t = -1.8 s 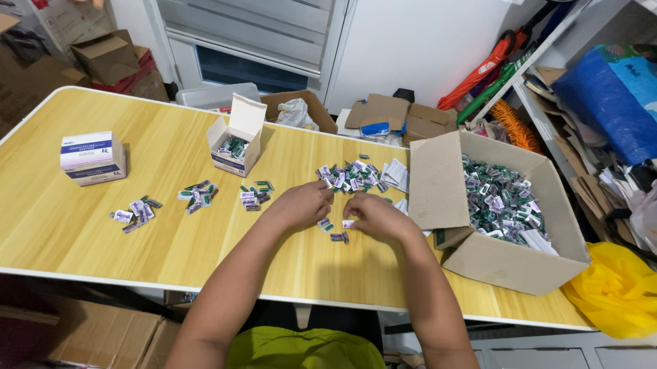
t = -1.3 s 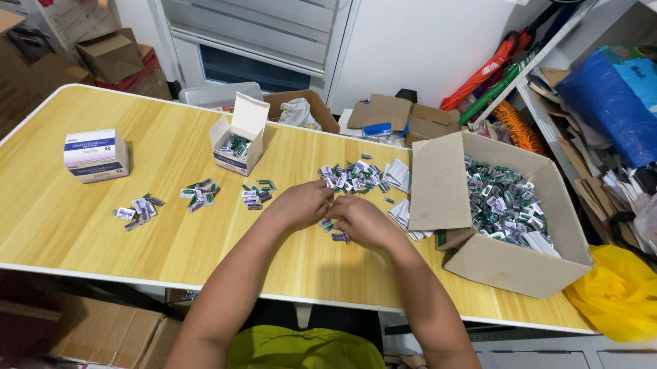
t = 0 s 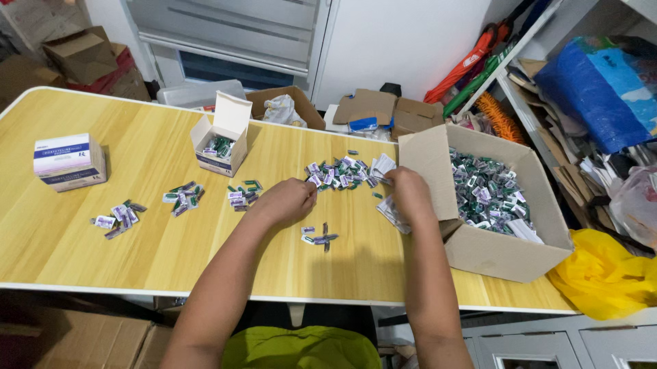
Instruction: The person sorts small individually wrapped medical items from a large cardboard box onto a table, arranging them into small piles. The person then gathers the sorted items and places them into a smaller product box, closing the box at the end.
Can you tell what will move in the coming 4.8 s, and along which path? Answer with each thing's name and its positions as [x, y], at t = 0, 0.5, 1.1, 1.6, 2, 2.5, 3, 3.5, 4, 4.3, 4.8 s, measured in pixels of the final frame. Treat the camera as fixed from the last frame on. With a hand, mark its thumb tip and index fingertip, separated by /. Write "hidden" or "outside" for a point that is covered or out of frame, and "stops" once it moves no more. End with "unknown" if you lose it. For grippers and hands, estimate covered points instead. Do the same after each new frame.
small pile of wrapped capsules: [319, 238] [319, 238] [319, 238] [319, 238] [319, 238] [319, 238] [319, 238] [319, 238] [319, 238] [309, 236] [307, 222]
left hand: [314, 197]/[306, 200] [313, 196]/[306, 199] [312, 197]/[305, 200] [312, 197]/[304, 199] [311, 197]/[304, 199] [310, 198]/[304, 200] [300, 211]/[307, 202] [305, 211]/[310, 206] [305, 211]/[309, 206] [305, 211]/[309, 206] [306, 203]/[309, 205]
right hand: [394, 183]/[388, 178] [375, 185]/[376, 180] [367, 195]/[362, 196] [377, 181]/[374, 179] [365, 198]/[363, 194] [349, 203]/[346, 199] [336, 207]/[331, 201] [330, 214]/[325, 205] [329, 232]/[323, 221] [326, 251]/[319, 240] [313, 240]/[310, 234]

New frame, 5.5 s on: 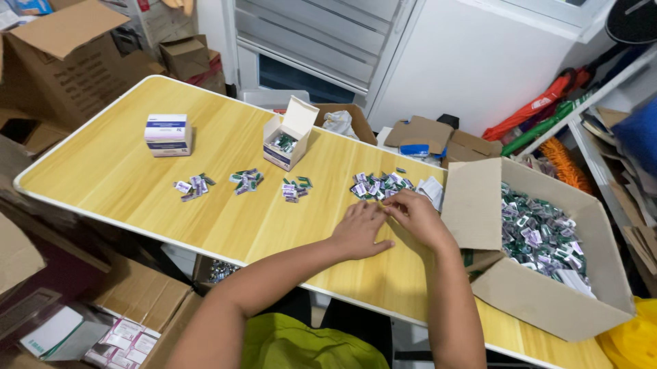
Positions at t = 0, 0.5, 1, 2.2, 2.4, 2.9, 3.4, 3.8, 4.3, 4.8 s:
left hand: [392, 245]/[383, 212] [389, 248]/[384, 233] [389, 280]/[379, 243] [281, 222]/[270, 219] [282, 221]/[270, 217] [367, 233]/[372, 212] [370, 227]/[367, 225] [364, 230]/[365, 218] [367, 238]/[370, 227] [374, 214]/[371, 213]
right hand: [387, 209]/[387, 204] [388, 210]/[387, 204] [387, 211]/[388, 206] [410, 200]/[407, 194] [391, 204]/[388, 194] [412, 201]/[409, 195] [403, 208]/[399, 204] [387, 230]/[385, 224] [414, 201]/[413, 199] [419, 201]/[414, 198]

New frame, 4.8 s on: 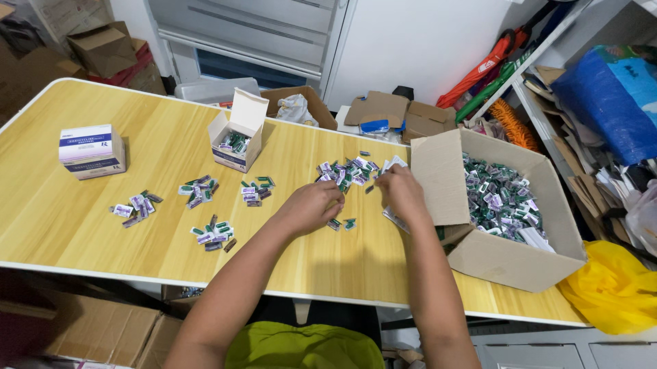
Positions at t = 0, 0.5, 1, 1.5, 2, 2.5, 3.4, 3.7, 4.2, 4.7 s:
small pile of wrapped capsules: [342, 223] [342, 223] [342, 223] [342, 223] [342, 223] [342, 223] [342, 223] [326, 219] [332, 218] [337, 222]
left hand: [340, 206]/[337, 205] [338, 205]/[335, 205] [336, 204]/[333, 203] [335, 202]/[331, 202] [335, 203]/[331, 203] [335, 204]/[330, 204] [316, 207]/[324, 199] [314, 221]/[320, 215] [306, 233]/[306, 222] [317, 230]/[307, 222]
right hand: [383, 185]/[378, 182] [374, 191]/[374, 184] [376, 207]/[373, 202] [386, 176]/[379, 168] [377, 185]/[372, 177] [378, 189]/[374, 185] [341, 219]/[335, 210] [330, 226]/[327, 216] [347, 226]/[345, 214] [356, 216]/[355, 208]

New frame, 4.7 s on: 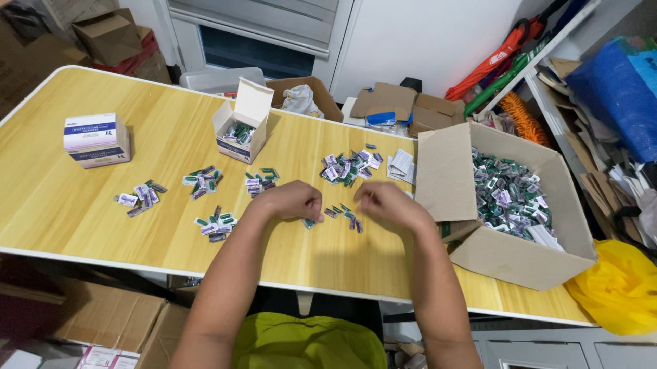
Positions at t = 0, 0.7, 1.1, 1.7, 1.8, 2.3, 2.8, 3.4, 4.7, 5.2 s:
left hand: [320, 223]/[310, 215] [329, 197]/[312, 196] [327, 196]/[311, 197] [327, 197]/[311, 197] [327, 197]/[311, 197] [327, 197]/[311, 197] [325, 196]/[310, 195] [320, 179]/[315, 181] [371, 230]/[374, 220] [306, 219]/[302, 211]
right hand: [360, 209]/[360, 201] [353, 193]/[348, 186] [368, 205]/[366, 202] [370, 224]/[368, 213] [364, 223]/[362, 216] [362, 234]/[354, 225] [353, 219]/[350, 207] [325, 217]/[325, 208] [364, 189]/[363, 180] [358, 194]/[358, 186]

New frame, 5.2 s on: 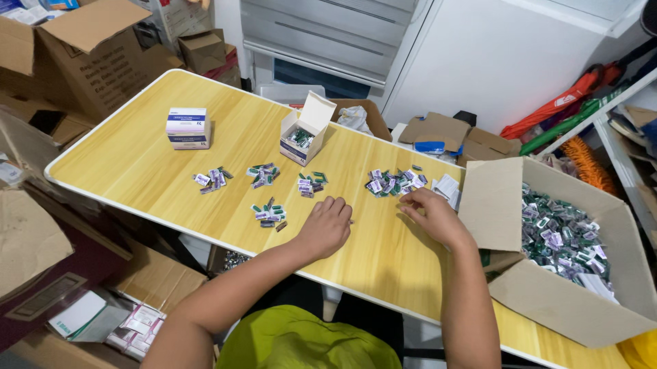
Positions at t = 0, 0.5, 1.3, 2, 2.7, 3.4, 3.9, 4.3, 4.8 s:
small pile of wrapped capsules: [311, 183] [311, 183] [311, 183] [311, 183] [311, 183] [311, 183] [295, 189] hidden hidden
small pile of wrapped capsules: [337, 223] [337, 223] [337, 223] [337, 223] [337, 223] [326, 221] [304, 214] hidden hidden
handful of wrapped capsules: hidden hidden hidden hidden hidden hidden [294, 200] [280, 212] [284, 193]
left hand: [349, 225]/[346, 217] [321, 203]/[322, 195] [282, 186]/[283, 187] [285, 231]/[291, 226] [249, 187]/[250, 177] [269, 167]/[266, 153] [290, 182]/[288, 172] [279, 171]/[269, 156] [271, 165]/[275, 157]
right hand: [402, 210]/[403, 203] [396, 214]/[397, 208] [393, 216]/[395, 210] [391, 213]/[394, 207] [378, 212]/[382, 192] [310, 240]/[333, 177] [291, 241]/[302, 173] [262, 233]/[274, 168] [275, 211]/[271, 186]

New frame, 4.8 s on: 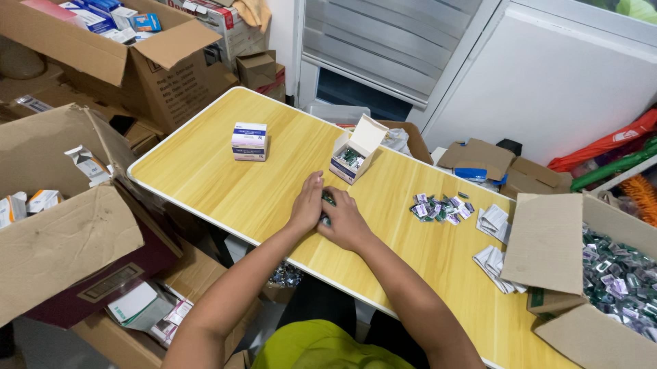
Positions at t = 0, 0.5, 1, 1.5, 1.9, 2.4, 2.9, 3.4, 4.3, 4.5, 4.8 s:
open white and purple medicine box: [354, 158] [357, 158] [353, 150] [352, 157] [350, 155] [352, 155] [344, 140] [329, 134] [344, 152] stops
handful of wrapped capsules: [326, 209] [372, 192] [381, 141] [363, 156] [358, 157] hidden hidden hidden hidden hidden hidden
left hand: [317, 181]/[320, 173] [348, 174]/[337, 152] [353, 175]/[345, 161] [350, 173]/[342, 158] [354, 175]/[341, 160] [355, 175]/[341, 159] [344, 159]/[328, 146] [331, 153]/[315, 141] [347, 172]/[332, 156] stops
right hand: [317, 225]/[316, 201] [365, 190]/[367, 185] [371, 127]/[373, 127] [354, 154]/[357, 142] [346, 121]/[354, 142] [357, 110]/[357, 123] [335, 235]/[355, 182] [313, 211]/[313, 203] [352, 114]/[351, 119] [358, 113]/[353, 124] [377, 118]/[369, 129]

